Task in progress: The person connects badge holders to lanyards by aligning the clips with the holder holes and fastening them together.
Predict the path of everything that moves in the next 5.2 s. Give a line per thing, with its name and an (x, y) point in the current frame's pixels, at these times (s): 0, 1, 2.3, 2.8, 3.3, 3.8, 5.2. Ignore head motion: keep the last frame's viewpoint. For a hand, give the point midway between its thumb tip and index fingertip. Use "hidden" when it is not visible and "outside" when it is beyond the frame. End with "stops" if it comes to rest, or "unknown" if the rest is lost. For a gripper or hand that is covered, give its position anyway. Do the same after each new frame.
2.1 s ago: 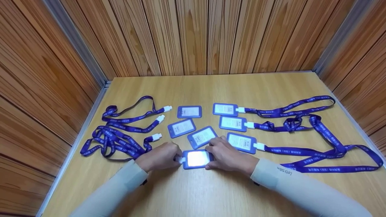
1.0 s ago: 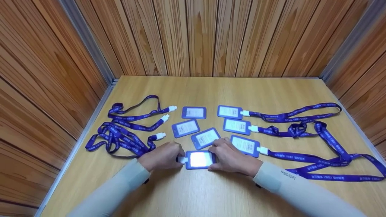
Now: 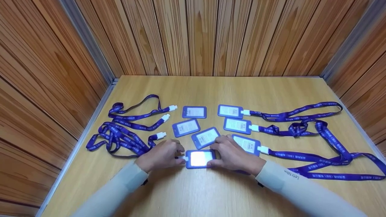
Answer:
blue lanyard with white clip: (136, 154) (151, 162) stops
left hand: (189, 158) (168, 136) (170, 138) (180, 142) (184, 145) (187, 146) (191, 146)
right hand: (211, 157) (212, 143) (213, 139) stops

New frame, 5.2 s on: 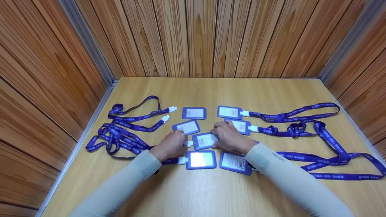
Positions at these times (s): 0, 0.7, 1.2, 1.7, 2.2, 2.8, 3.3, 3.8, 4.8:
blue lanyard with white clip: (138, 142) (139, 143) (139, 143) (140, 143) (140, 143) (140, 143) (153, 147) stops
left hand: (191, 147) (193, 146) (193, 147) (194, 146) (193, 146) (190, 142) (181, 139) (172, 128) (170, 122)

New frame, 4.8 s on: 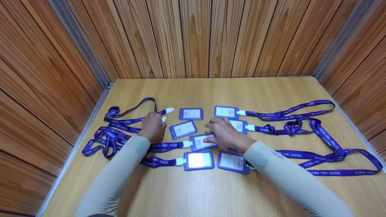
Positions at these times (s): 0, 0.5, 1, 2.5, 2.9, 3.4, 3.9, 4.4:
left hand: (167, 123) (166, 124) (169, 127) (169, 134) (169, 134) (168, 136) (170, 136) (171, 137)
right hand: (206, 133) (205, 133) (202, 131) (192, 126) (192, 127) stops

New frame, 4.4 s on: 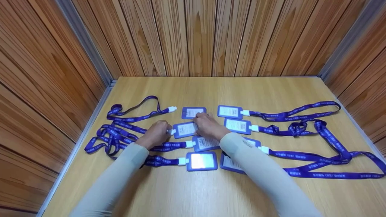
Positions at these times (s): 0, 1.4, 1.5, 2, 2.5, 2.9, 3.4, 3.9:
left hand: (174, 136) (174, 134) (174, 134) (175, 132) (174, 122) (174, 116) (176, 112) (176, 113)
right hand: (196, 129) (196, 128) (196, 127) (198, 125) (199, 123) stops

